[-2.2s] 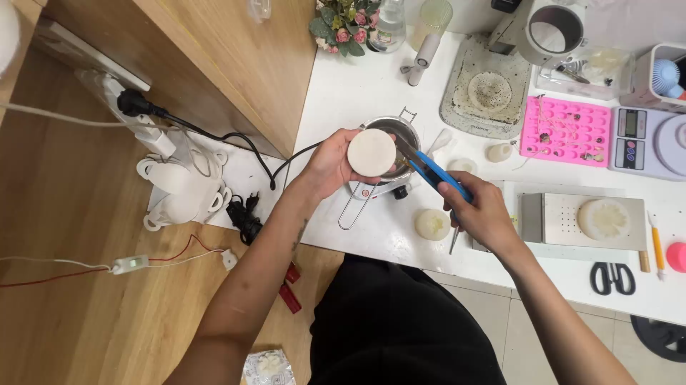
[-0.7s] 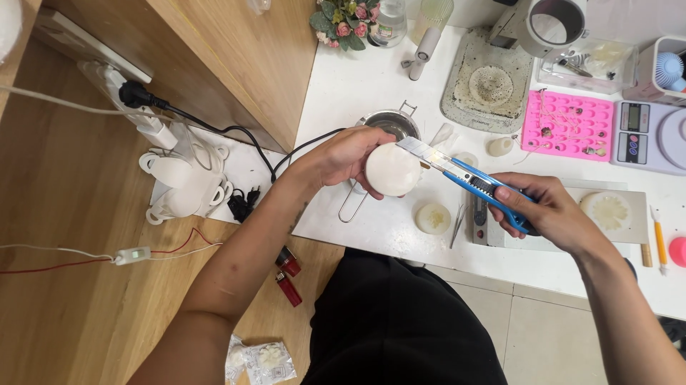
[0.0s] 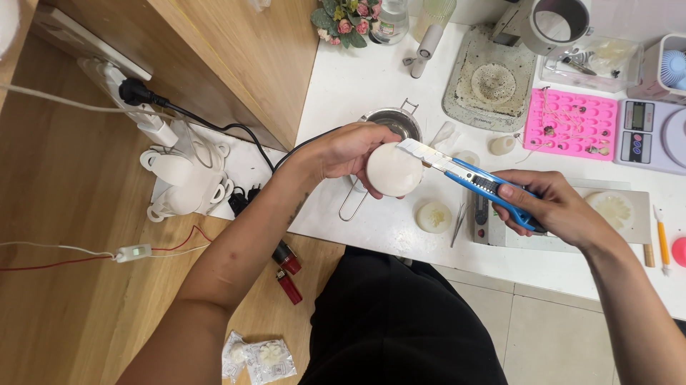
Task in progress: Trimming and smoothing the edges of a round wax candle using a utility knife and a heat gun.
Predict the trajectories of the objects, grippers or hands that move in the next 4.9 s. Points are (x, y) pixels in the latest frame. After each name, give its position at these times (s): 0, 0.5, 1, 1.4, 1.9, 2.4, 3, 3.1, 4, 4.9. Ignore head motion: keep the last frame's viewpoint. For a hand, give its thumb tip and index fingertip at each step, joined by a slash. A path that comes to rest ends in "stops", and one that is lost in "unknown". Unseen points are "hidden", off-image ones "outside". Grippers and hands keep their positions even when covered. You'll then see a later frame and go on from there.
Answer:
round white wax candle: (394, 170) (394, 172) (395, 174) (394, 176) (395, 181) (393, 178) (396, 181) (396, 182) (378, 158) (381, 153)
blue utility knife: (474, 181) (475, 180) (478, 180) (480, 180) (485, 181) (498, 174) (484, 172) (484, 174) (505, 150) (439, 176)
left hand: (396, 131)/(409, 152) (399, 136)/(411, 157) (400, 138)/(410, 161) (402, 141)/(411, 159) (403, 145)/(411, 161) (403, 144)/(413, 169) (408, 145)/(417, 169) (407, 144)/(416, 167) (377, 122)/(389, 140) (367, 128)/(381, 137)
right hand: (501, 190)/(479, 187) (501, 185)/(481, 181) (501, 184)/(487, 192) (501, 182)/(484, 177) (506, 185)/(488, 183) (524, 175)/(504, 172) (510, 175)/(491, 171) (509, 177)/(492, 173) (532, 161)/(519, 176) (436, 187)/(442, 179)

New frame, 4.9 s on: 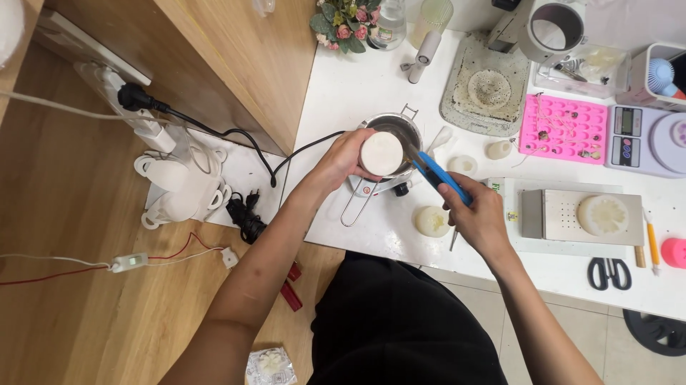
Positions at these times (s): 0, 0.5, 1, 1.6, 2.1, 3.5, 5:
round white wax candle: (382, 153) (377, 145) (399, 137) (407, 124) stops
blue utility knife: (439, 176) (451, 172) (468, 171) (468, 167) (468, 167) (461, 172) (462, 169)
left hand: (368, 127)/(381, 137) (362, 122)/(386, 130) (374, 111)/(403, 117) (375, 105)/(404, 100) (376, 104)/(407, 101) stops
right hand: (437, 187)/(442, 179) (468, 180)/(454, 178) (491, 192)/(475, 176) (491, 188)/(476, 171) (491, 188)/(474, 173) (484, 192)/(469, 176) (484, 191)/(469, 175)

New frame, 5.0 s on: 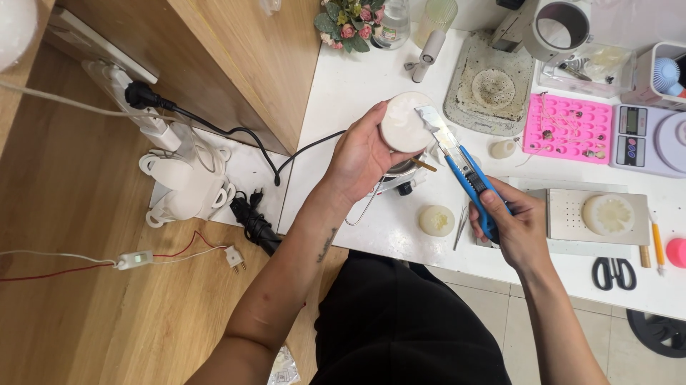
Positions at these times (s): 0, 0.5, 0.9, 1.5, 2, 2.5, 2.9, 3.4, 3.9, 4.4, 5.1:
round white wax candle: (409, 122) (409, 120) (409, 115) (407, 107) (412, 113) (411, 111) (410, 107) (409, 102) (408, 95) stops
blue utility knife: (463, 170) (460, 170) (453, 171) (454, 169) (464, 158) (459, 161) (452, 163) (445, 165) (441, 163) stops
left hand: (379, 104)/(412, 100) (377, 104)/(410, 97) (376, 101)/(409, 91) (371, 102)/(403, 86) (380, 104)/(408, 89) (379, 102)/(408, 87) (376, 102)/(407, 85) (374, 103)/(403, 81) (377, 100)/(399, 68) (369, 98)/(401, 70) (377, 99)/(389, 64)
right hand: (485, 192)/(470, 176) (479, 191)/(464, 177) (472, 192)/(457, 181) (473, 193)/(458, 176) (485, 180)/(475, 163) (477, 183)/(467, 166) (470, 185)/(457, 171) (462, 185)/(448, 172) (456, 183)/(439, 172) (459, 184)/(441, 175) (454, 188)/(435, 181)

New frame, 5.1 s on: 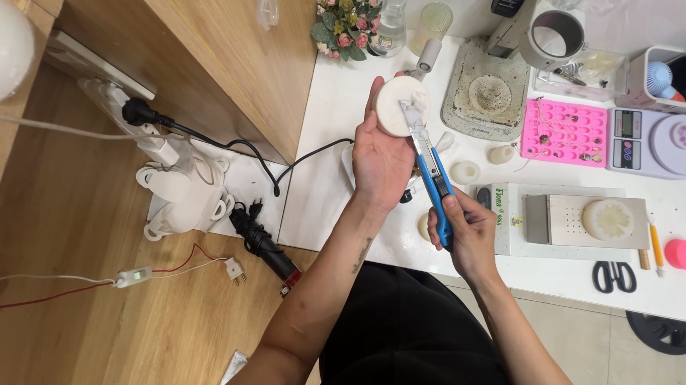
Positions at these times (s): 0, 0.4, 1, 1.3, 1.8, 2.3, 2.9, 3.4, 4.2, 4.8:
round white wax candle: (403, 106) (402, 106) (403, 106) (399, 106) (384, 119) (394, 112) (377, 119) (380, 123) (382, 119) (376, 119)
blue utility knife: (431, 173) (427, 173) (429, 174) (423, 177) (459, 166) (449, 176) (441, 183) (442, 178) stops
left hand: (371, 110)/(383, 75) (371, 109)/(381, 77) (372, 112)/(382, 77) (366, 108)/(379, 78) (349, 108)/(375, 88) (364, 100)/(388, 84) (353, 105)/(378, 94) (356, 112)/(391, 103) (356, 109)/(387, 95) (352, 109)/(384, 97)
right hand: (449, 196)/(430, 189) (447, 194)/(427, 187) (447, 196)/(429, 184) (446, 196)/(428, 190) (483, 184)/(469, 170) (473, 191)/(459, 178) (449, 204)/(458, 181) (449, 197)/(456, 175) stops

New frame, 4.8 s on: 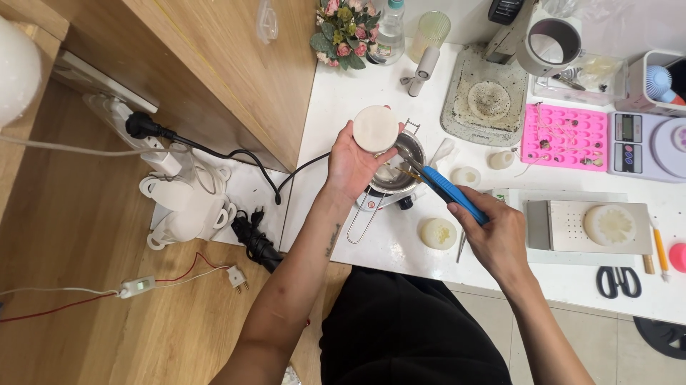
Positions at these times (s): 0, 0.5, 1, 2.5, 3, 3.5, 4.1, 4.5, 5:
round white wax candle: (375, 129) (368, 129) (380, 130) (364, 134) (364, 133) (366, 136) (341, 149) (381, 159) (471, 188)
blue utility knife: (444, 187) (447, 181) (441, 184) (447, 192) (446, 201) (442, 202) (439, 214) (498, 228) (583, 271)
left hand: (351, 120)/(383, 108) (342, 121)/(374, 106) (354, 121)/(387, 108) (337, 130)/(366, 111) (338, 127)/(368, 110) (338, 127)/(370, 111) (315, 142)/(345, 127) (352, 147)/(381, 134) (457, 174)/(477, 158)
right hand: (449, 207)/(458, 189) (454, 199)/(463, 185) (447, 201)/(455, 187) (466, 209)/(451, 211) (455, 224)/(451, 209) (454, 224)/(449, 210) (454, 226)/(443, 222) (509, 224)/(482, 240) (595, 271)/(561, 285)

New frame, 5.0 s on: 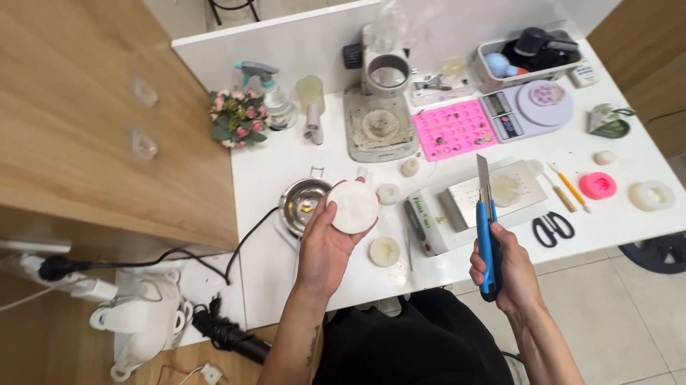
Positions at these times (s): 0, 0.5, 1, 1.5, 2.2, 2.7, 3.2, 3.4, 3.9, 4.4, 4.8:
round white wax candle: (353, 206) (412, 202) (463, 188) (492, 194) (491, 191) (432, 204) (421, 208) (426, 206) (416, 212) (424, 210) (426, 205)
blue utility knife: (486, 228) (556, 203) (605, 163) (549, 144) (583, 129) stops
left hand: (332, 202)/(348, 181) (414, 197)/(411, 178) (467, 182)/(449, 167) (495, 185)/(476, 173) (500, 188)/(467, 170) (398, 208)/(414, 181) (383, 208)/(404, 179) (387, 207)/(409, 179) (378, 211)/(404, 185) (391, 211)/(410, 183) (390, 206)/(410, 178)
right hand: (498, 222)/(483, 247) (565, 199)/(546, 226) (598, 169)/(579, 170) (539, 156)/(545, 151) (564, 111)/(572, 91) (446, 249)/(426, 211) (427, 225)/(429, 165) (415, 221)/(424, 165) (428, 201)/(420, 169) (414, 199)/(418, 164) (417, 207)/(424, 158)

